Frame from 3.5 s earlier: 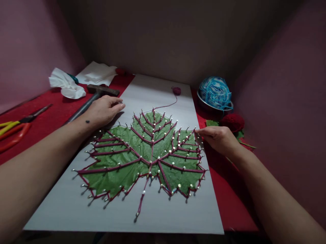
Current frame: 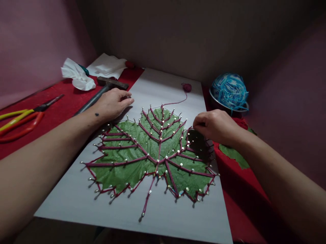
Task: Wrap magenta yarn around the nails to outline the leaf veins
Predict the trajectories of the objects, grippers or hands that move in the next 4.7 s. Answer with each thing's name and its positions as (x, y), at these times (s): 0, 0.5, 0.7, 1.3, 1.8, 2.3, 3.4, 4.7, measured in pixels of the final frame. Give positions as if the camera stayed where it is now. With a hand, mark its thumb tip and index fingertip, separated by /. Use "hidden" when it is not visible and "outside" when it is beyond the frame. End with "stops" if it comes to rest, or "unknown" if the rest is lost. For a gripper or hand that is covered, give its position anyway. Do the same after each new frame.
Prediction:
magenta yarn strand: (193, 127) (186, 124) (188, 124) (181, 127) (181, 126) (181, 126) (177, 122) (186, 132)
left hand: (133, 100)/(134, 97) (133, 100)/(133, 97) (133, 100)/(133, 96) (134, 100)/(135, 98) (134, 101)/(134, 98) (135, 95)/(133, 86) (160, 114)/(164, 106) (159, 125)/(167, 118)
right hand: (198, 127)/(196, 130) (190, 125)/(190, 126) (190, 123)/(191, 122) (182, 126)/(186, 125) (183, 126)/(185, 125) (182, 127)/(184, 127) (179, 131)/(183, 133) (194, 132)/(186, 135)

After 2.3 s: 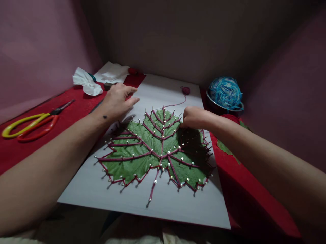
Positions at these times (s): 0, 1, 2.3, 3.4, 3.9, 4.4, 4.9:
magenta yarn strand: (181, 125) (177, 121) (186, 130) (186, 123) (182, 116) (186, 121) (186, 123)
left hand: (139, 98)/(137, 91) (162, 114)/(165, 107) (161, 124)/(168, 118) (186, 146)/(185, 133) (186, 145)/(183, 134) (186, 145)/(185, 133) (185, 135)/(184, 126)
right hand: (182, 126)/(184, 126) (179, 130)/(183, 132) (193, 130)/(186, 133) (190, 120)/(187, 123) (185, 113)/(183, 115) (194, 121)/(186, 123) (193, 123)/(185, 125)

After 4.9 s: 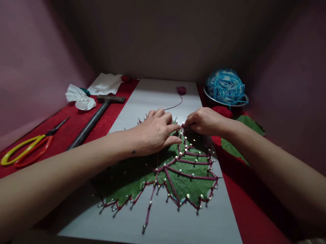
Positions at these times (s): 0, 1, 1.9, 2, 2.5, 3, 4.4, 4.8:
magenta yarn strand: (183, 126) (177, 117) (177, 120) (177, 121) (179, 120) (168, 115) (179, 117) (168, 110)
left hand: (182, 142)/(181, 131) (185, 143)/(180, 131) (178, 131)/(177, 128) (175, 129)/(175, 125) (176, 131)/(177, 125) (175, 132)/(174, 126) (175, 130)/(175, 122) (174, 129)/(172, 123)
right hand: (192, 126)/(183, 129) (181, 114)/(179, 116) (180, 122)/(179, 122) (180, 122)/(179, 122) (182, 119)/(181, 118) (172, 114)/(171, 117) (182, 114)/(182, 115) (169, 110)/(167, 112)

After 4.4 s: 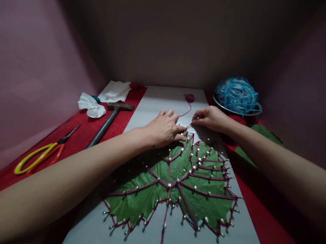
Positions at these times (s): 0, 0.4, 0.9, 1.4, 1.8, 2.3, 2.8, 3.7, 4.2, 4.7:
magenta yarn strand: (190, 125) (178, 118) (180, 125) (180, 123) (180, 123) (172, 119) (167, 113) (170, 121) stops
left hand: (187, 140)/(185, 130) (186, 139)/(182, 132) (168, 134)/(168, 126) (171, 131)/(171, 122) (169, 130)/(171, 121) (164, 127)/(163, 121) (163, 129)/(163, 127) (164, 128)/(166, 124) stops
right hand: (192, 122)/(192, 123) (178, 119)/(176, 120) (184, 125)/(181, 128) (183, 123)/(182, 123) (181, 122)/(181, 122) (175, 118)/(174, 118) (168, 112)/(168, 111) (172, 120)/(172, 122) (174, 121)/(174, 121) (171, 122)/(172, 121)

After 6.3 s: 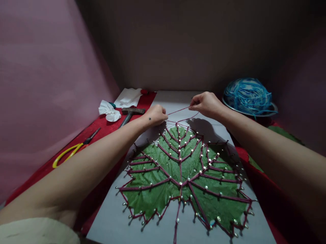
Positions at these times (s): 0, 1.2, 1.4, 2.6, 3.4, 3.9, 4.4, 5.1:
magenta yarn strand: (178, 110) (184, 120) (180, 122) (166, 126) (165, 121) (167, 129) stops
left hand: (164, 119)/(165, 121) (173, 125)/(169, 128) (170, 124)/(168, 125) (163, 124)/(163, 126) (162, 125)/(160, 129) (165, 131)/(164, 133) (165, 132)/(164, 134) (160, 132)/(165, 137)
right hand: (189, 109)/(190, 108) (194, 121)/(191, 121) (191, 124)/(189, 123) (180, 129)/(173, 134) (170, 120)/(168, 121) (175, 129)/(168, 131) (179, 127)/(174, 130) (169, 124)/(168, 124)

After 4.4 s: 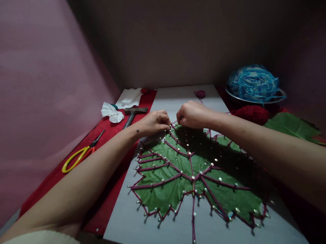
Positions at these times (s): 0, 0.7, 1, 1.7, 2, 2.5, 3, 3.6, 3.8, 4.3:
magenta yarn strand: (174, 123) (171, 123) (166, 125) (170, 126) stops
left hand: (171, 128)/(170, 129) (166, 128)/(171, 133) (159, 125)/(165, 129) (166, 127)/(171, 129) (168, 131)/(170, 135) (164, 131)/(169, 133) (168, 123)/(171, 126) (164, 124)/(171, 126) (162, 125)/(170, 124) (165, 128)/(169, 131)
right hand: (184, 121)/(179, 124) (174, 119)/(172, 119) (164, 121)/(164, 121) (180, 132)/(175, 133) (181, 132)/(179, 135) (182, 134)/(178, 137) (183, 138)/(180, 141) (183, 133)/(181, 138) (183, 132)/(178, 135) (182, 135)/(181, 140)

